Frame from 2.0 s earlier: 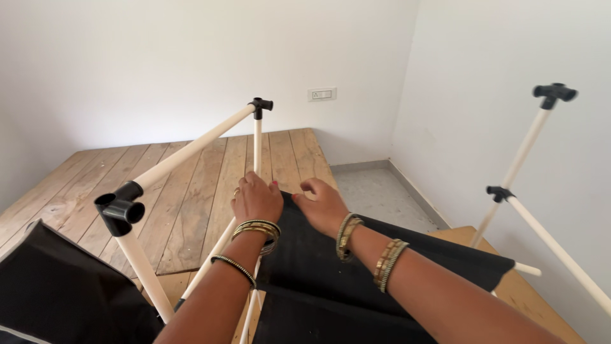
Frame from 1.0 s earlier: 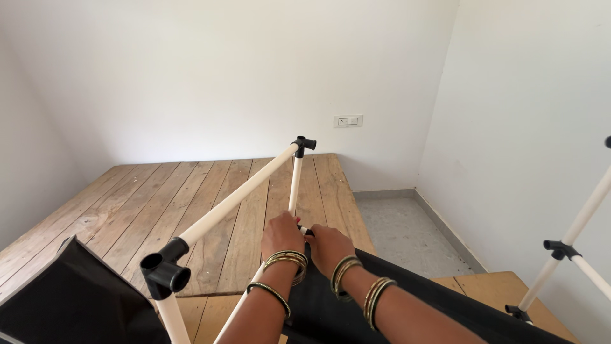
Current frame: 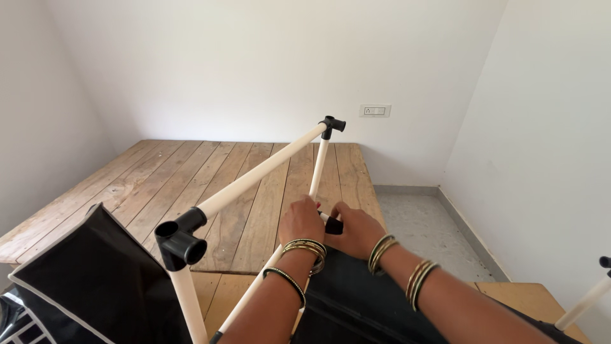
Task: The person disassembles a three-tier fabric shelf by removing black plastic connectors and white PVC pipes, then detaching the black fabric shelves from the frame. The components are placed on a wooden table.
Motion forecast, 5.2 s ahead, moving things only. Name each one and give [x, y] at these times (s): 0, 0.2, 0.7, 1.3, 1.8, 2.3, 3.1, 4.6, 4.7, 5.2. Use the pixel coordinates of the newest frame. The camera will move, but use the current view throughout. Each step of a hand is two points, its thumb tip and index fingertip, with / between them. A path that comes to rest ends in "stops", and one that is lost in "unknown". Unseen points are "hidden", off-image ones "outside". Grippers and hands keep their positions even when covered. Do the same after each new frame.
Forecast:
black fabric shelf with white pipes: [391, 308] [394, 308] [391, 315] outside outside hidden hidden hidden hidden hidden
left hand: [313, 206]/[313, 209] [315, 205]/[313, 210] [307, 203]/[306, 207] [342, 239]/[330, 213] [387, 258]/[377, 251] [398, 273]/[389, 272] outside outside outside outside
right hand: [323, 233]/[337, 223] [324, 226]/[337, 223] [336, 223]/[346, 236] [343, 214]/[358, 228] [367, 224]/[368, 227] [435, 309]/[434, 286] outside outside outside outside

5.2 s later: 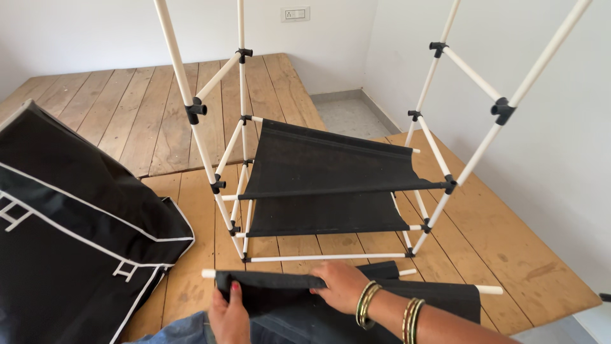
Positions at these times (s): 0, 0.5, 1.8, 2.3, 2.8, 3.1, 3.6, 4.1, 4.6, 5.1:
black fabric shelf with white pipes: [348, 306] [321, 269] [333, 249] [365, 262] [365, 262] [365, 262] hidden hidden hidden hidden
left hand: [235, 284]/[234, 280] [259, 289]/[255, 286] [315, 288]/[308, 265] [326, 270]/[317, 247] [337, 236]/[328, 212] [351, 223]/[341, 201] [393, 222]/[385, 205] [418, 196]/[413, 183] [443, 160]/[438, 149] [415, 135]/[410, 127]
right hand: [313, 293]/[313, 283] [321, 278]/[318, 265] [330, 278]/[330, 255] [345, 261]/[346, 238] [362, 228]/[363, 210] [380, 215]/[383, 200] [424, 209]/[430, 202] [455, 164]/[456, 162] [504, 140]/[480, 148] [477, 106]/[466, 114]

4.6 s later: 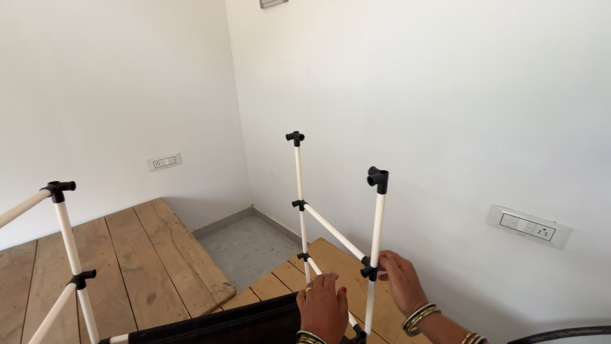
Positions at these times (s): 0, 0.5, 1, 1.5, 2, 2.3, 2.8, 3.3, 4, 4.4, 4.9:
H-shaped white pipe frame section with black connectors: [335, 232] [335, 232] [335, 232] [298, 198] [297, 194] [303, 194] [325, 203] [339, 215] [348, 215] [351, 211] [314, 204]
left hand: [342, 292]/[334, 278] [310, 265]/[304, 256] [289, 238]/[284, 237] [297, 221]/[297, 225] [296, 214]/[301, 224] [297, 217]/[300, 227] [294, 214]/[296, 224] [293, 211]/[290, 213] [297, 215]/[300, 224] [294, 221]/[299, 228] [288, 225]/[291, 230]
right hand: [383, 255]/[369, 264] [352, 222]/[348, 229] [309, 195]/[308, 198] [277, 184]/[282, 198] [275, 185]/[288, 196] [274, 189]/[290, 198] [275, 187]/[279, 198] [277, 190]/[278, 201] [278, 185]/[283, 197] [278, 189]/[288, 197] [278, 183]/[283, 198]

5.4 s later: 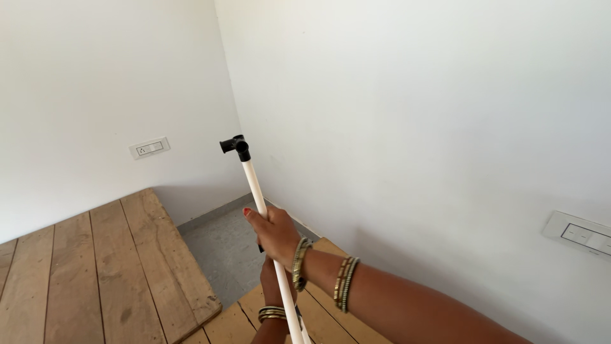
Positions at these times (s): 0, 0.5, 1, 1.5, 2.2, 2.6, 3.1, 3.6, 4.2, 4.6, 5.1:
H-shaped white pipe frame section with black connectors: [286, 296] [306, 316] [370, 305] [370, 300] [352, 275] [352, 273] [355, 272] [359, 276] [360, 278] [349, 224] [337, 222]
left hand: [286, 253]/[286, 255] [286, 254]/[295, 261] [297, 264]/[295, 266] [292, 249]/[293, 238] [283, 243]/[282, 234] [284, 244]/[282, 234] [286, 243]/[284, 233] [286, 244]/[284, 233] [281, 239]/[277, 242] [283, 236]/[278, 250] [271, 221]/[278, 217]
right hand: [244, 212]/[256, 231] [277, 256]/[288, 274] [288, 258]/[299, 271] [304, 250]/[303, 265] [377, 212]/[364, 222] [556, 228]/[551, 210] outside [290, 299]/[299, 288] [280, 264]/[283, 275] [282, 269]/[284, 268] [278, 270]/[277, 276]

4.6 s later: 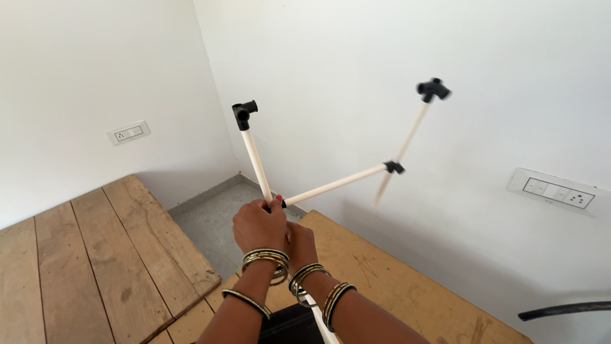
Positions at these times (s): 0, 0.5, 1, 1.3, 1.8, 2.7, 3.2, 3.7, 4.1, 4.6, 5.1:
H-shaped white pipe frame section with black connectors: [336, 184] [325, 183] [301, 169] [305, 168] [285, 173] [229, 193] [207, 216] [198, 238] [200, 253] [177, 234] [191, 253]
left hand: [277, 199]/[273, 212] [265, 185]/[271, 183] [275, 182]/[265, 196] [279, 202]/[281, 191] [285, 217]/[278, 215] [277, 207]/[270, 195] [279, 202]/[265, 208] [286, 204]/[274, 206] [277, 186]/[275, 192] [269, 167]/[263, 173] [288, 194]/[282, 196]
right hand: [278, 232]/[279, 231] [274, 232]/[273, 238] [278, 231]/[277, 234] [277, 231]/[275, 234] [276, 232]/[278, 237] [274, 221]/[272, 223] [277, 218]/[275, 221] [273, 219]/[274, 228] [275, 211]/[271, 226] [260, 213]/[271, 232] [275, 214]/[277, 194]

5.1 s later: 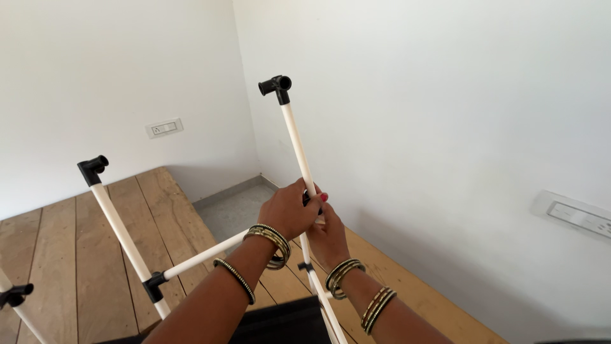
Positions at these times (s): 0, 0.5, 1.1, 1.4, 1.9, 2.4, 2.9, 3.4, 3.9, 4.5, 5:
H-shaped white pipe frame section with black connectors: [225, 246] [244, 313] outside outside outside outside outside outside outside outside outside
left hand: [321, 198]/[314, 199] [359, 255]/[347, 251] outside outside unknown
right hand: [305, 216]/[308, 198] [350, 259]/[335, 244] [391, 309]/[366, 319] outside outside outside outside outside outside outside outside

